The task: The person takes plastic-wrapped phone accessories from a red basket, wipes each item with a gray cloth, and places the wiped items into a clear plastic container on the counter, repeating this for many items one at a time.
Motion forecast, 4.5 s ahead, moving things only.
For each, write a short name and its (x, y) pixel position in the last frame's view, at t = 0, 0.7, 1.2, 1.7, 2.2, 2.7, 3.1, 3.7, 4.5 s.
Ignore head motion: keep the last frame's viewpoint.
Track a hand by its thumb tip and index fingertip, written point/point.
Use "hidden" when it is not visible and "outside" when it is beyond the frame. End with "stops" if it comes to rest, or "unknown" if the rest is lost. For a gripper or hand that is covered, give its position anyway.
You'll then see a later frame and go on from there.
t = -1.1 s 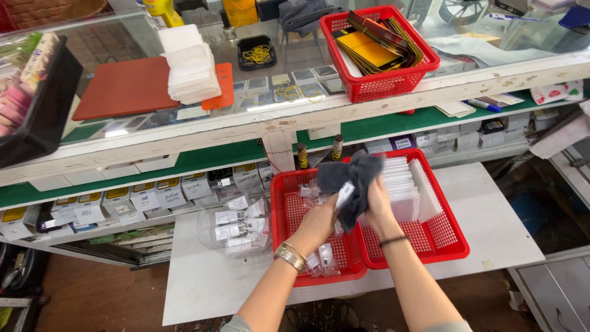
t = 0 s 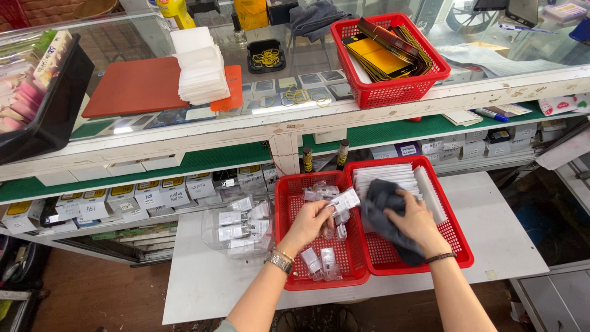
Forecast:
dark gray cloth: (387, 214) (398, 231) (398, 231) (398, 231) (398, 231) (376, 231) (381, 197) (376, 199) (389, 223)
plastic-wrapped accessory with white label: (343, 201) (291, 186) (247, 210) (252, 209) hidden hidden hidden hidden hidden
plastic-wrapped accessory with white label: hidden hidden hidden hidden (328, 208) (342, 206) (350, 204) (351, 206) (335, 202)
left hand: (331, 209)/(338, 213) (278, 177)/(288, 168) (248, 214)/(238, 208) (265, 234)/(256, 220) (322, 211)/(318, 211) (330, 203)/(336, 197) (332, 207)/(341, 200) (347, 206)/(353, 209) (317, 196)/(331, 190)
right hand: (387, 212)/(399, 190) (302, 191)/(292, 180) (257, 220)/(249, 206) (255, 222)/(252, 210) (339, 217)/(333, 208) (378, 225)/(390, 218) (386, 184)/(380, 183) (388, 185)/(380, 185) (347, 198)/(336, 192)

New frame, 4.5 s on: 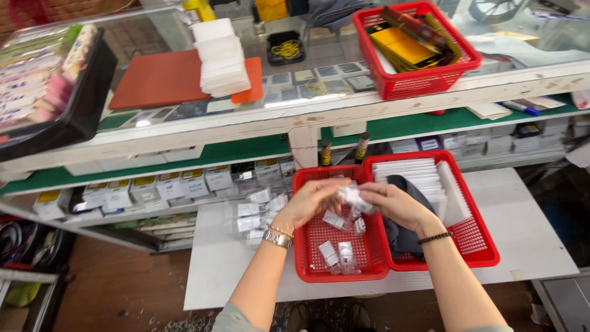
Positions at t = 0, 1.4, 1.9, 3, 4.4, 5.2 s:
dark gray cloth: (406, 219) (406, 219) (406, 219) (390, 184) (398, 213) (398, 213)
plastic-wrapped accessory with white label: (352, 196) (265, 200) hidden hidden hidden hidden
plastic-wrapped accessory with white label: hidden hidden (348, 210) (364, 199) (272, 182) hidden
plastic-wrapped accessory with white label: hidden hidden hidden hidden (335, 220) (336, 206)
left hand: (334, 190)/(348, 185) (275, 207)/(273, 208) (349, 212)/(342, 190) (350, 191)/(364, 185) (273, 198)/(264, 180) (333, 213)/(330, 204)
right hand: (364, 192)/(353, 187) (277, 202)/(275, 194) (353, 208)/(354, 201) (392, 171)/(389, 172) (324, 180)/(327, 168) (334, 230)/(338, 215)

